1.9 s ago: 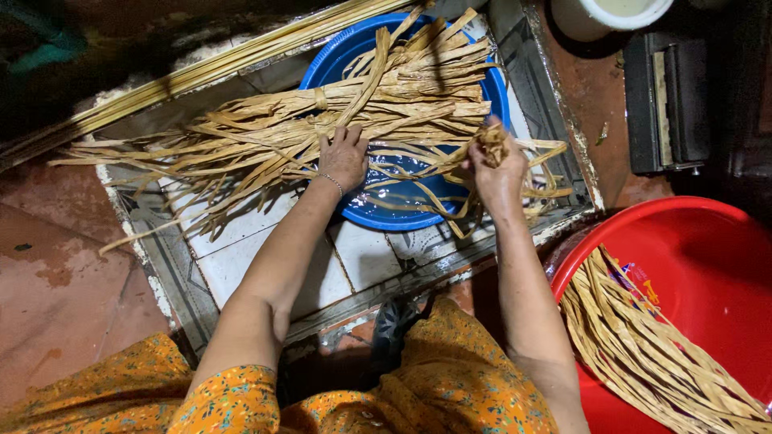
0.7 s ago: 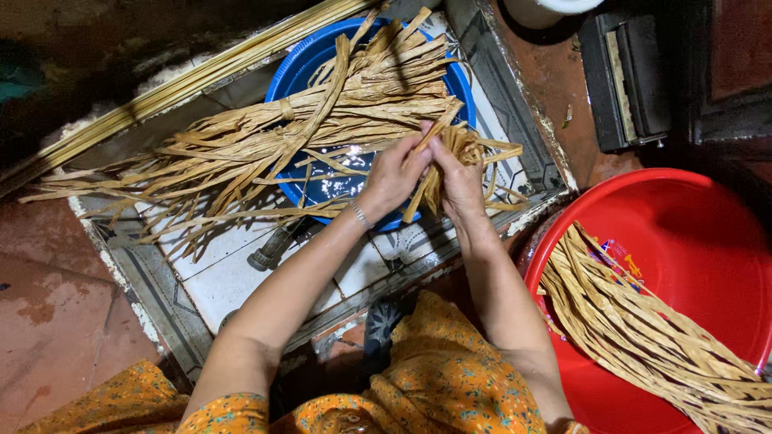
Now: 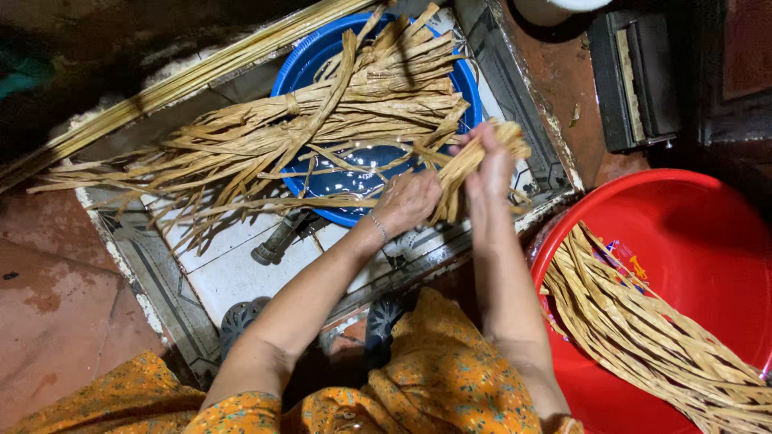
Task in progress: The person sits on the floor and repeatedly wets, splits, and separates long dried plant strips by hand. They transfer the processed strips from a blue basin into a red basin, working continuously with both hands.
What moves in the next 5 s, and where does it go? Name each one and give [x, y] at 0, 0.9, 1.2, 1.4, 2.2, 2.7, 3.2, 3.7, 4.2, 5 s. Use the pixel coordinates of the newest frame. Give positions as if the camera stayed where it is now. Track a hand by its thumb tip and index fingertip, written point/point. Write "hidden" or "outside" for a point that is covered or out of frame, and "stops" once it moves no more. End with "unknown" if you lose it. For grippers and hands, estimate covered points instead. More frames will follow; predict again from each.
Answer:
loose bunch of wet plant strips: [473, 159] [538, 141] [555, 141] [557, 131] [464, 145] [464, 147] [469, 143] [458, 154] [440, 171] [438, 178]
wide single plant strip: [332, 96] [332, 96] [332, 96] [332, 96] [333, 83] [403, 103] [409, 151] [386, 149] [361, 150] [369, 156]
left hand: [437, 179]/[434, 183] [374, 229]/[366, 233] [328, 221]/[324, 226] [321, 205]/[314, 205] [341, 137]/[339, 132] [377, 166]/[382, 148] [409, 179]/[402, 152] [370, 161]/[374, 142] [335, 143]/[349, 129] [349, 152]/[361, 135]
right hand: [484, 124]/[474, 125] [620, 101]/[624, 101] [688, 87]/[688, 90] [720, 62]/[700, 68] [450, 133]/[445, 134] [449, 126]/[441, 127] [452, 129]/[449, 122] [419, 153]/[417, 113] [409, 194]/[409, 170] [409, 178]/[412, 170]

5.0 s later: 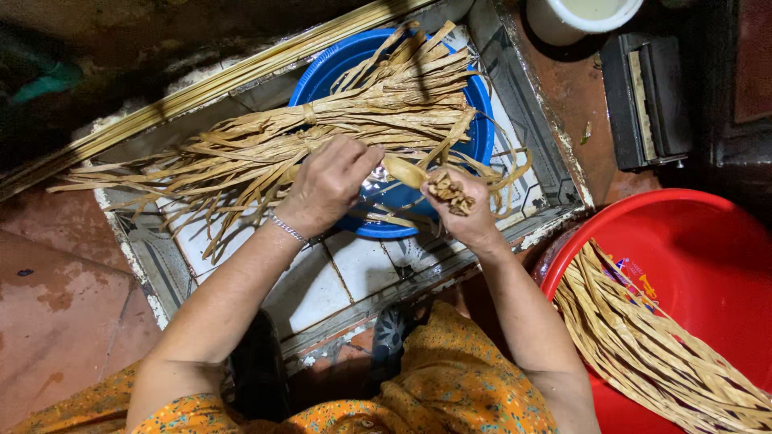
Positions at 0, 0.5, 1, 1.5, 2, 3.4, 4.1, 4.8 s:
loose bunch of wet plant strips: [452, 190] [441, 191] [447, 198] [441, 202] [467, 175] [475, 168] [477, 163] [484, 166]
wide single plant strip: [398, 169] [393, 168] [401, 192] [408, 197] [400, 168] [439, 162] [457, 185] [461, 197]
left hand: [368, 163]/[381, 146] [388, 176]/[388, 166] [398, 201]/[397, 198] [415, 210]/[418, 184] [397, 168]/[404, 165] [428, 166]/[433, 175] [458, 183]/[456, 201] [443, 217]/[450, 231]
right hand: [424, 189]/[427, 182] [413, 190]/[417, 163] [433, 199]/[428, 178] [422, 206]/[421, 181] [434, 166]/[436, 144] [455, 151]/[447, 134] [490, 117]/[479, 128] [533, 99]/[529, 106]

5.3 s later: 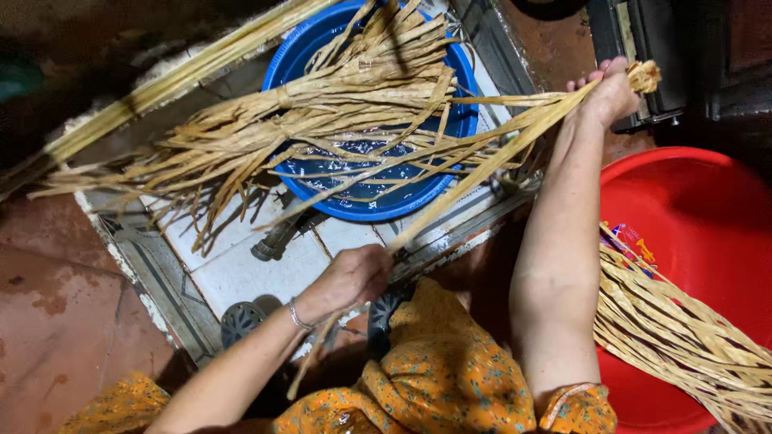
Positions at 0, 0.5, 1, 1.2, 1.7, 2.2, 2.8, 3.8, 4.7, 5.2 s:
loose bunch of wet plant strips: [519, 130] [524, 126] [452, 130] [425, 159] [398, 176] [396, 175] [410, 37] [393, 102] [335, 83] [314, 56]
wide single plant strip: [464, 187] [478, 148] hidden hidden hidden hidden hidden hidden hidden hidden
left hand: [381, 256]/[384, 277] [326, 229]/[328, 241] [353, 196]/[357, 160] [342, 188]/[349, 168] [329, 184]/[329, 165] [340, 190]/[350, 161] [422, 97]/[409, 26] [416, 109]/[411, 109] outside unknown
right hand: [622, 55]/[610, 67] [665, 44]/[647, 54] [381, 136]/[380, 132] [356, 167]/[357, 148] [369, 139]/[373, 118] [365, 147]/[367, 130] outside outside/[396, 1] [291, 130]/[323, 43] [344, 139]/[347, 111]

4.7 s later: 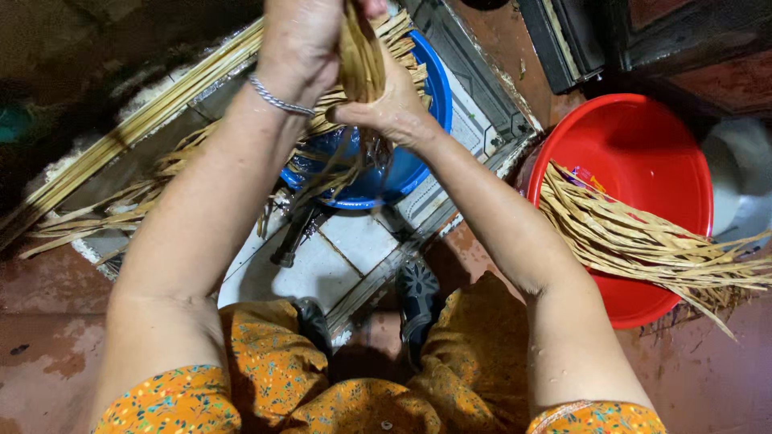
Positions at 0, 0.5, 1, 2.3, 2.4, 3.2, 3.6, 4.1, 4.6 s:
loose bunch of wet plant strips: [362, 78] [323, 61] [465, 75] [631, 230] [633, 226] [623, 206] stops
thin single plant strip: hidden hidden [400, 151] [400, 151] [400, 151] [400, 151] [400, 151] [377, 154] [393, 125]
right hand: [334, 124]/[345, 46] [360, 131]/[356, 106] [543, 108]/[557, 89] [683, 283]/[720, 231] [655, 277]/[693, 225] [564, 177]/[567, 173] [433, 142]/[425, 124] [393, 159]/[378, 154] [432, 125]/[422, 113]

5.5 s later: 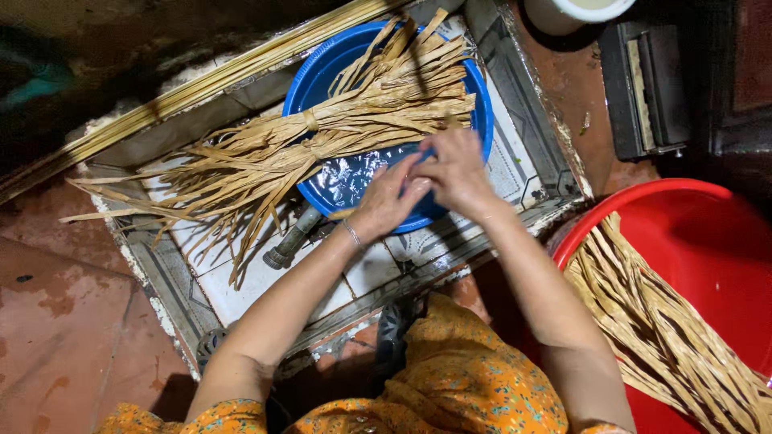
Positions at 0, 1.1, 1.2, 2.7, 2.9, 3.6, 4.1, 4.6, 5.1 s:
thin single plant strip: [392, 187] [387, 178] [387, 169] [505, 187] [436, 172] [387, 213] [386, 220] stops
tied bundle of dried plant strips: [320, 117] [320, 117] [320, 117] [320, 117] [320, 117] [319, 120] [340, 172] [360, 197] [365, 185]
left hand: [421, 187]/[415, 159] [392, 185]/[394, 178] [392, 170]/[400, 175] [367, 257]/[374, 257] [325, 240]/[324, 235] [285, 144]/[267, 119] [310, 204]/[308, 198] [343, 218]/[332, 205] [359, 201]/[350, 184]
right hand: [424, 179]/[418, 172] [395, 158]/[387, 154] [401, 157]/[388, 152] [673, 93]/[660, 92] [579, 89]/[562, 89] [417, 152]/[412, 153] [403, 150]/[396, 164] [398, 185]/[400, 182] [399, 191]/[394, 184]

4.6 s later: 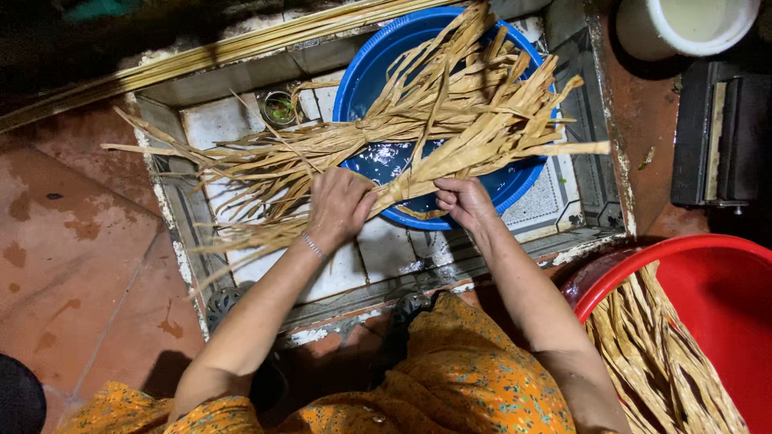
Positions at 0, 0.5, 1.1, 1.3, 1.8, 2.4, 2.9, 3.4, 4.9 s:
tied bundle of dried plant strips: [402, 187] [411, 176] [417, 182] [406, 185] [403, 183] [402, 183] [403, 182] [396, 176] [396, 179]
left hand: [378, 203]/[370, 188] [399, 190]/[393, 171] [408, 179]/[408, 175] [389, 169]/[395, 166] [358, 141]/[356, 138] [367, 176]/[366, 179] [374, 185]/[385, 179] [390, 220]/[388, 220] [343, 169]/[342, 167]
right hand: [438, 182]/[442, 179] [441, 188]/[437, 180] [433, 175]/[430, 182] [432, 171]/[429, 180] [426, 166]/[426, 173] [424, 169]/[427, 172] [425, 168]/[429, 172] [429, 158]/[424, 165] [426, 169]/[423, 174]

